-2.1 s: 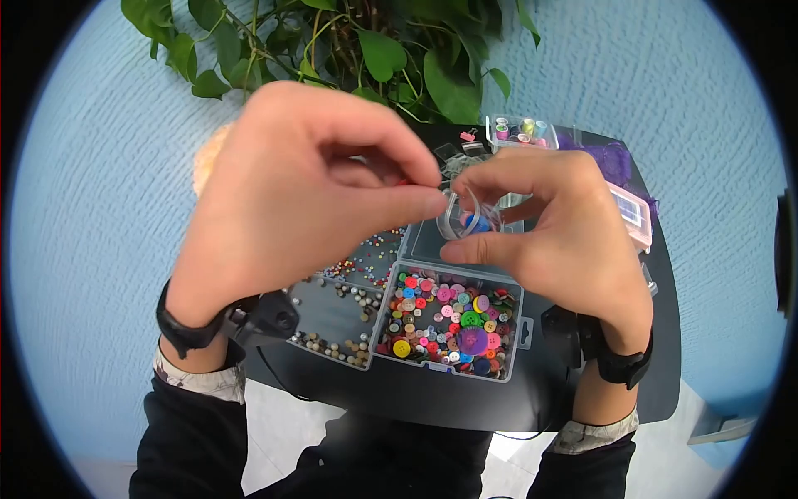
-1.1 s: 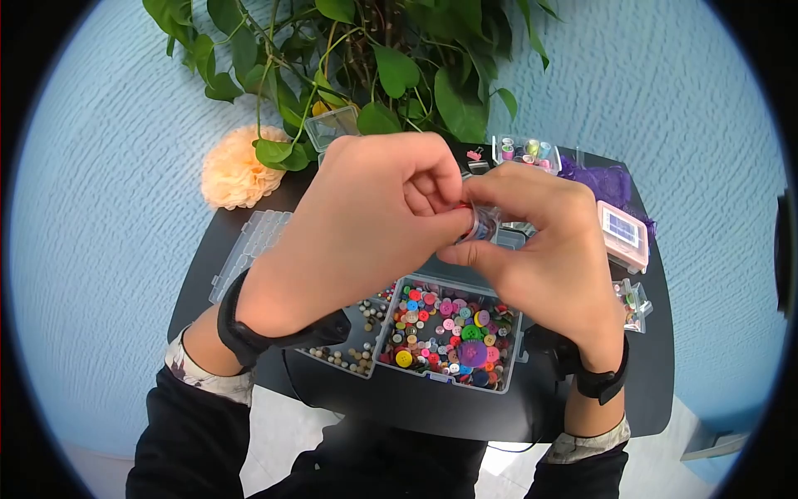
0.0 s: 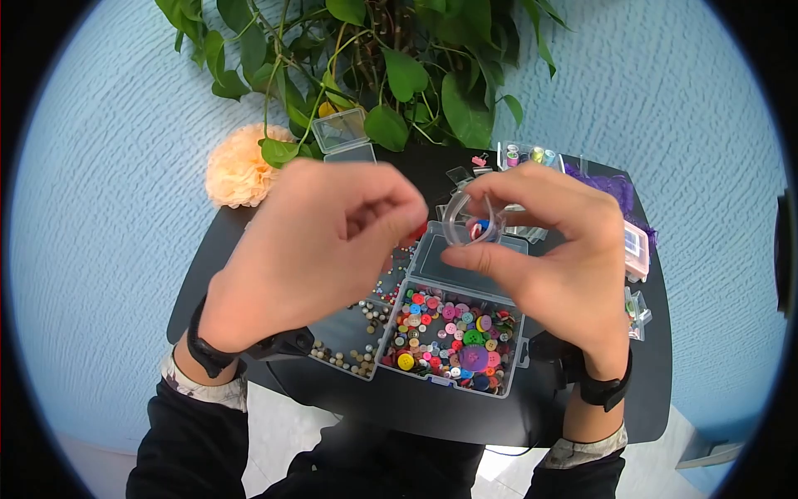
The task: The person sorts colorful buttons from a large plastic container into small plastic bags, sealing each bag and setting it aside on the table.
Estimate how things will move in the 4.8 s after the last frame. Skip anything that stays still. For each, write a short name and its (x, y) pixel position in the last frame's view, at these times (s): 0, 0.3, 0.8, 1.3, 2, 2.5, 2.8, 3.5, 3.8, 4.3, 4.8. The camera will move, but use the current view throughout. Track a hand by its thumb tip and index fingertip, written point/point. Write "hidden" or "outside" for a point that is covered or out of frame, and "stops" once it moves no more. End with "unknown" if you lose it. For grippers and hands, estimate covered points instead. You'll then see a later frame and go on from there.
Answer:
small clear zip bag of buttons: (476, 223) (479, 227) (486, 222) (480, 222) (478, 234) (465, 238) (477, 237) (465, 222) (461, 215) (475, 209) (460, 219)
pink and purple buttons: hidden hidden hidden hidden (464, 237) (456, 238) (456, 232) (457, 221) (458, 216) (468, 212) (465, 206)
left hand: (412, 223)/(413, 230) (424, 340)/(424, 338) (428, 343)/(455, 311) (428, 341)/(427, 339) (440, 244)/(472, 211) (434, 229)/(454, 198) (443, 230)/(442, 205) (424, 227)/(456, 214) (426, 232)/(449, 209) (431, 227)/(454, 210) (416, 223)/(423, 211)
right hand: (463, 258)/(471, 199) (468, 263)/(477, 200) (478, 253)/(486, 191) (479, 253)/(481, 188) (458, 262)/(464, 209) (449, 270)/(458, 207) (454, 269)/(462, 207) (441, 243)/(450, 189) (446, 238)/(455, 182) (454, 232)/(467, 176) (432, 239)/(447, 182)

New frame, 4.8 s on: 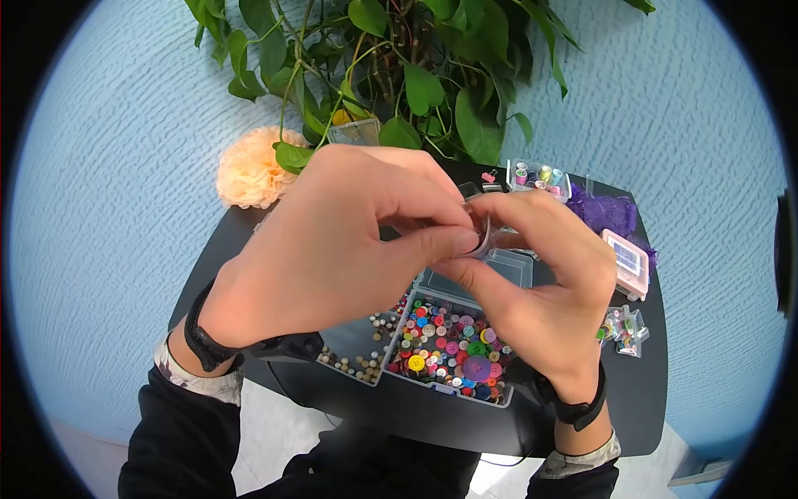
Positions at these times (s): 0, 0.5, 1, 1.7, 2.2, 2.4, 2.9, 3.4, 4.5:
small clear zip bag of buttons: (483, 240) (492, 220) (492, 201) (487, 183) (490, 189) (486, 190) (475, 192) (482, 203) (476, 208)
pink and purple buttons: (489, 229) (488, 224) (487, 188) (480, 180) (477, 185) (476, 187) (473, 192) hidden hidden
left hand: (443, 242)/(450, 231) (461, 256)/(475, 232) (463, 199)/(466, 189) (459, 190)/(468, 160) (463, 208)/(468, 190) (459, 204)/(466, 192) (455, 205)/(459, 174) (455, 218)/(469, 201) (447, 224)/(448, 205)
right hand: (455, 257)/(474, 206) (473, 245)/(502, 191) (490, 232)/(493, 189) (493, 220)/(485, 190) (490, 242)/(485, 200) (483, 246)/(477, 199) (485, 240)/(478, 196) (476, 248)/(472, 197) (488, 223)/(472, 191)

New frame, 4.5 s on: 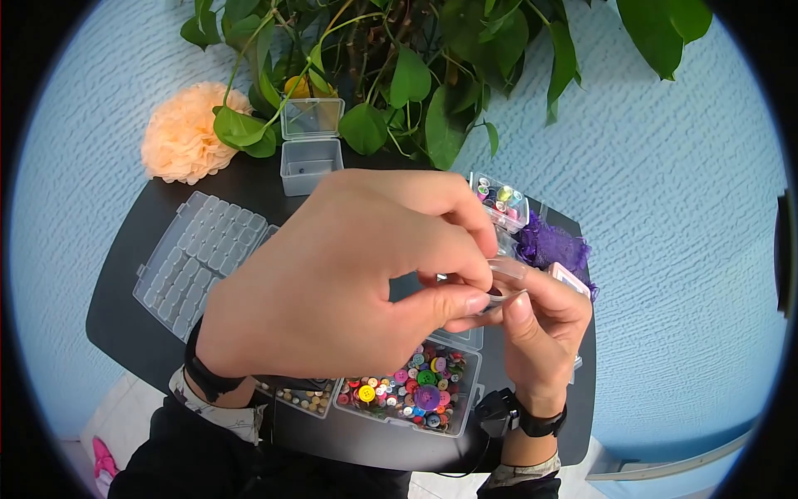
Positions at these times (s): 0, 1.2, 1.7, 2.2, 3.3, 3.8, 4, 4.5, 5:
small clear zip bag of buttons: (501, 284) (500, 273) (501, 282) (505, 284) (506, 292) (485, 305) (488, 312) (486, 327) (487, 319)
left hand: (466, 300)/(477, 281) (469, 281)/(471, 270) (471, 284)/(477, 278) (472, 284)/(475, 273) (482, 299)/(492, 287) (465, 281)/(463, 277) (476, 289)/(471, 283) (478, 297)/(490, 293) (478, 294)/(520, 267)
right hand: (509, 302)/(488, 252) (493, 287)/(491, 256) (490, 303)/(499, 270) (497, 302)/(505, 272) (500, 303)/(508, 277) (486, 303)/(499, 280) (491, 309)/(502, 285) (493, 321)/(500, 299) (492, 312)/(502, 292)

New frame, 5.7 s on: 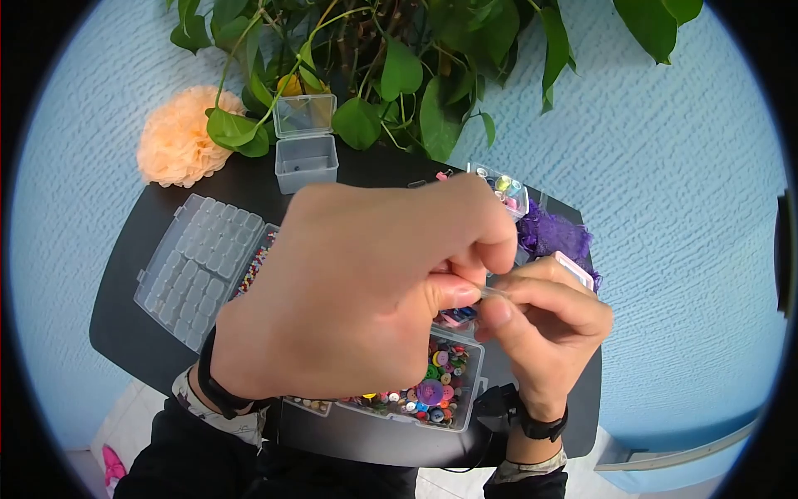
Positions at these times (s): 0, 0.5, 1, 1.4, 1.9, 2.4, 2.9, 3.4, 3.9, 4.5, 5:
small clear zip bag of buttons: (466, 312) (485, 323) (466, 367) (557, 377) (568, 350) hidden hidden hidden hidden hidden hidden
small clear zip bag: hidden hidden hidden hidden hidden hidden hidden (499, 270) (506, 282) (504, 208) (507, 215)
left hand: (452, 277)/(474, 256) (467, 311)/(461, 293) (447, 317)/(467, 318) (436, 296)/(451, 291) (409, 286)/(417, 277) (397, 265)/(407, 251) (414, 267)/(420, 254) (403, 255)/(410, 246) (488, 277)/(496, 249) (463, 215)/(469, 193) (472, 250)/(493, 229)
right hand: (479, 301)/(487, 283) (492, 304)/(504, 294) (493, 366)/(491, 365) (576, 377)/(568, 378) (575, 365)/(579, 358) (536, 307)/(535, 299) (485, 272)/(478, 241) (507, 267)/(509, 249) (516, 281)/(527, 248) (537, 245)/(563, 220) (489, 253)/(496, 229)

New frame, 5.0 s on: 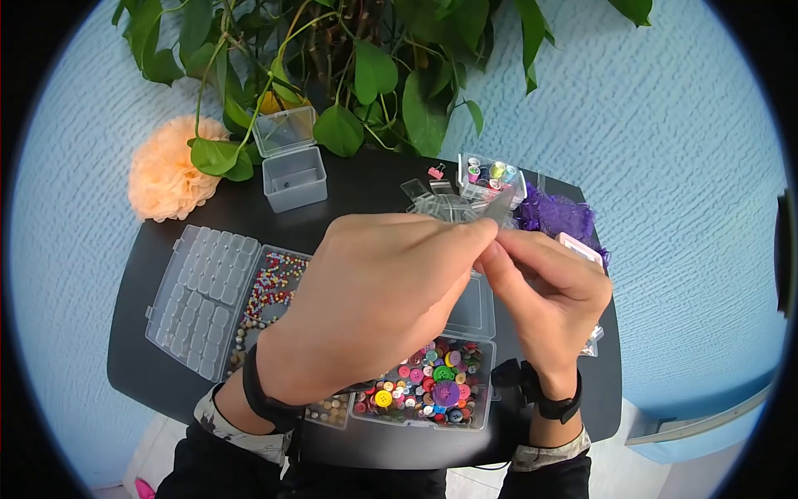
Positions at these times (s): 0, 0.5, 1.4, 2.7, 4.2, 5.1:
small clear zip bag: (497, 212) (496, 221) (490, 242) (472, 236) (472, 266) hidden
left hand: (464, 255)/(484, 231) (462, 265)/(486, 244) (459, 251)/(463, 205) (457, 241)/(448, 220) (460, 263)/(453, 241) (476, 300)/(482, 278)
right hand: (484, 254)/(489, 228) (486, 257)/(491, 247) (471, 278)/(500, 197) (475, 276)/(514, 190) (467, 264)/(472, 232) (477, 330)/(492, 290)

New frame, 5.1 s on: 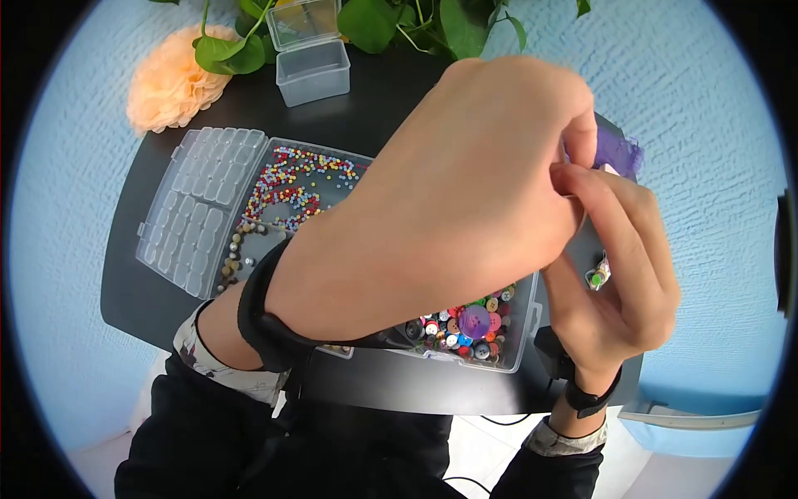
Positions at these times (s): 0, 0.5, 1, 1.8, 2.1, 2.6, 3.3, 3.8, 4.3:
small clear zip bag: hidden hidden (561, 240) (515, 278) (513, 276) (511, 284) (530, 260) (515, 266) (507, 277)
beige button: hidden hidden hidden hidden hidden (510, 276) (537, 267) hidden hidden
left hand: (542, 191)/(556, 159) (545, 216)/(563, 192) (432, 312)/(452, 273) (429, 314)/(436, 305) (417, 308)/(417, 300) (494, 280)/(511, 265) (433, 330)/(460, 292) (432, 320)/(441, 307) (491, 278)/(495, 261)
right hand: (539, 233)/(575, 169) (549, 243)/(582, 197) (533, 255)/(568, 206) (497, 297)/(512, 249) (492, 297)/(508, 249) (482, 305)/(497, 258) (498, 278)/(524, 232) (490, 286)/(512, 238) (482, 300)/(499, 252)

